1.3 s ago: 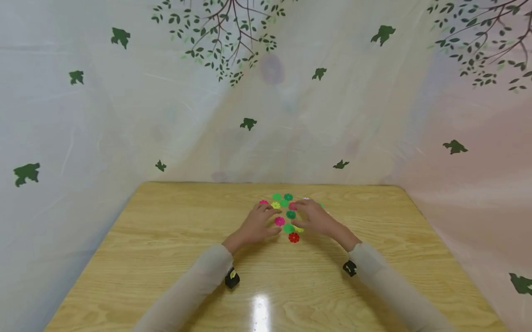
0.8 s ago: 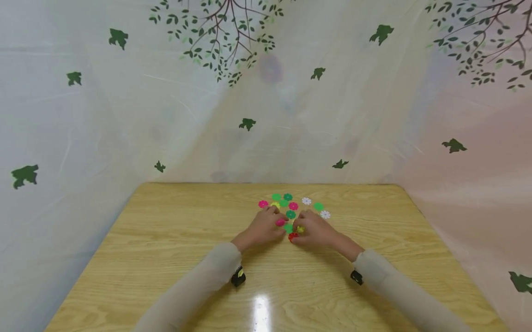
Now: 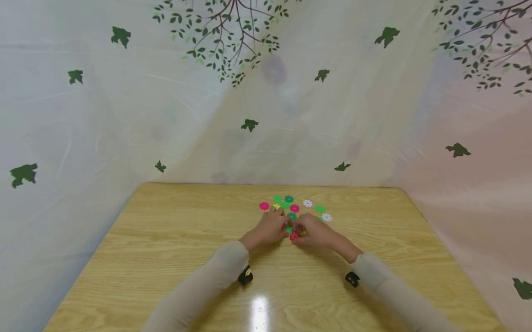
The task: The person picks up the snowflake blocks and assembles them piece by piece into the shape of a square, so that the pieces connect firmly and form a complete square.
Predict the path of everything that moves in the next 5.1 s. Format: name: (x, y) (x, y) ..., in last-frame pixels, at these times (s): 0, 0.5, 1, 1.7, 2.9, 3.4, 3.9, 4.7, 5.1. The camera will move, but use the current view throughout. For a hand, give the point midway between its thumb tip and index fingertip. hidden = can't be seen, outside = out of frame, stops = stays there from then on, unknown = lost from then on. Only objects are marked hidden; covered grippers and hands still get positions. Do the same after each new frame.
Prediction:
light green snowflake block: (288, 230) (290, 228) (290, 228) (278, 218) (270, 211) (269, 212) (272, 213) (272, 212) (267, 209)
red snowflake block: (294, 236) (295, 237) (298, 236) (291, 221) (277, 205) stops
left hand: (291, 230) (293, 228) (291, 230) (279, 215) (271, 205) (270, 206) (273, 208) (274, 205) (276, 210)
right hand: (294, 238) (295, 238) (299, 238) (291, 223) (276, 205) (276, 207) (279, 208) (278, 208) (276, 212)

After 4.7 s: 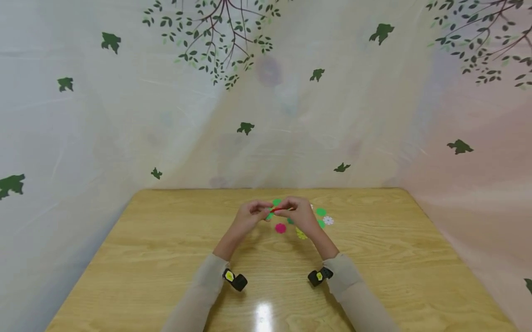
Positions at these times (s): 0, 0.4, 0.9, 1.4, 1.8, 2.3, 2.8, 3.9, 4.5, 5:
light green snowflake block: (270, 216) (264, 212) (258, 211) (255, 211) (253, 212) (255, 212) (258, 212) (263, 213) (263, 211) (262, 216)
red snowflake block: (277, 209) (274, 212) (268, 211) (265, 210) (262, 211) (264, 212) (268, 211) (271, 209) (270, 209) hidden
yellow snowflake block: hidden hidden (299, 229) (299, 229) (300, 227) (291, 212) (278, 210) stops
right hand: (276, 211) (274, 215) (291, 218) (300, 229) (301, 227) (292, 210) (280, 206) (280, 204) (279, 205) (279, 210)

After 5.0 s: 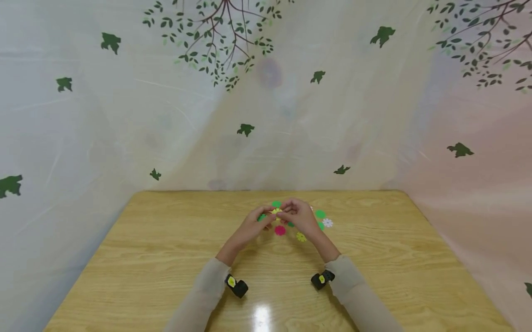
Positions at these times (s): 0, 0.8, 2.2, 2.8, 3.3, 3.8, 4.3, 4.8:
light green snowflake block: (262, 218) (256, 228) hidden hidden hidden hidden hidden hidden
yellow snowflake block: (276, 212) (270, 215) (263, 214) (264, 213) (265, 214) stops
dark green snowflake block: (290, 224) (290, 224) (280, 209) (271, 209) stops
left hand: (277, 212) (267, 213) (263, 209) (264, 209) (265, 211) stops

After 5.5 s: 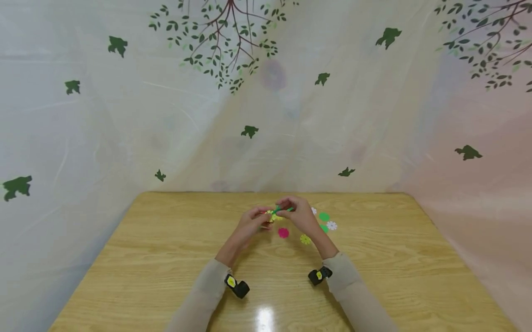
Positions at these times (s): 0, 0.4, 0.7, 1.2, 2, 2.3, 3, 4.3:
yellow snowflake block: (272, 216) (269, 219) (265, 217) (264, 219) (262, 219) (261, 219) (262, 221) (258, 212)
dark green snowflake block: (277, 210) (276, 211) (270, 209) (269, 208) (266, 208) (266, 207) (267, 211) hidden
pink snowflake block: hidden hidden (297, 217) (297, 217) (297, 217) (292, 215) (273, 204) (273, 202)
right hand: (276, 210) (275, 209) (281, 203) (293, 208) (297, 217) (293, 212) (275, 201) (274, 200)

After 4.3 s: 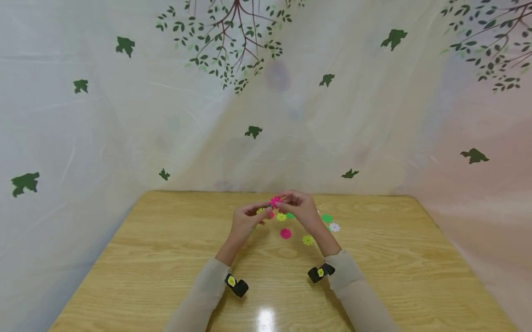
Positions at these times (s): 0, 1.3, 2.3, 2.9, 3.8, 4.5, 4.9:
light green snowflake block: hidden (256, 230) (255, 244) stops
yellow snowflake block: (261, 212) (265, 218) (261, 226) stops
dark green snowflake block: hidden (272, 212) hidden hidden (259, 220) stops
pink snowflake block: (276, 202) (277, 204) (262, 209) (260, 208) (259, 209) (262, 210) (263, 210)
yellow snowflake block: (308, 240) (308, 240) (308, 240) (307, 240) (274, 211) stops
right hand: (277, 200) (278, 203) (301, 222) (309, 240) (278, 212) stops

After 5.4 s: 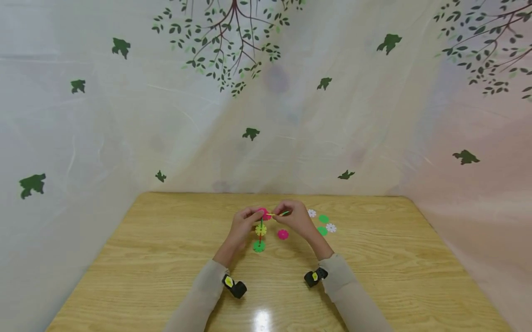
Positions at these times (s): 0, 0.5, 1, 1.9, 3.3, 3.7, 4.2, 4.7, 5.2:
light green snowflake block: (259, 246) (258, 247) (256, 248) (273, 255) (271, 254) stops
red snowflake block: (260, 238) (258, 238) (257, 239) (271, 247) (268, 246) stops
yellow snowflake block: (261, 230) (260, 229) (260, 230) (268, 238) (266, 238) (265, 238) (265, 236) stops
light green snowflake block: (322, 231) (322, 231) (322, 231) (322, 231) (322, 232) (319, 232) (292, 215) (280, 210) (277, 213)
left hand: (264, 210) (265, 210) (267, 209) (273, 217) (271, 217) (271, 217) (270, 215) stops
right hand: (274, 215) (274, 216) (274, 216) (274, 218) (323, 233) (320, 233) (295, 214) (281, 207) (278, 209)

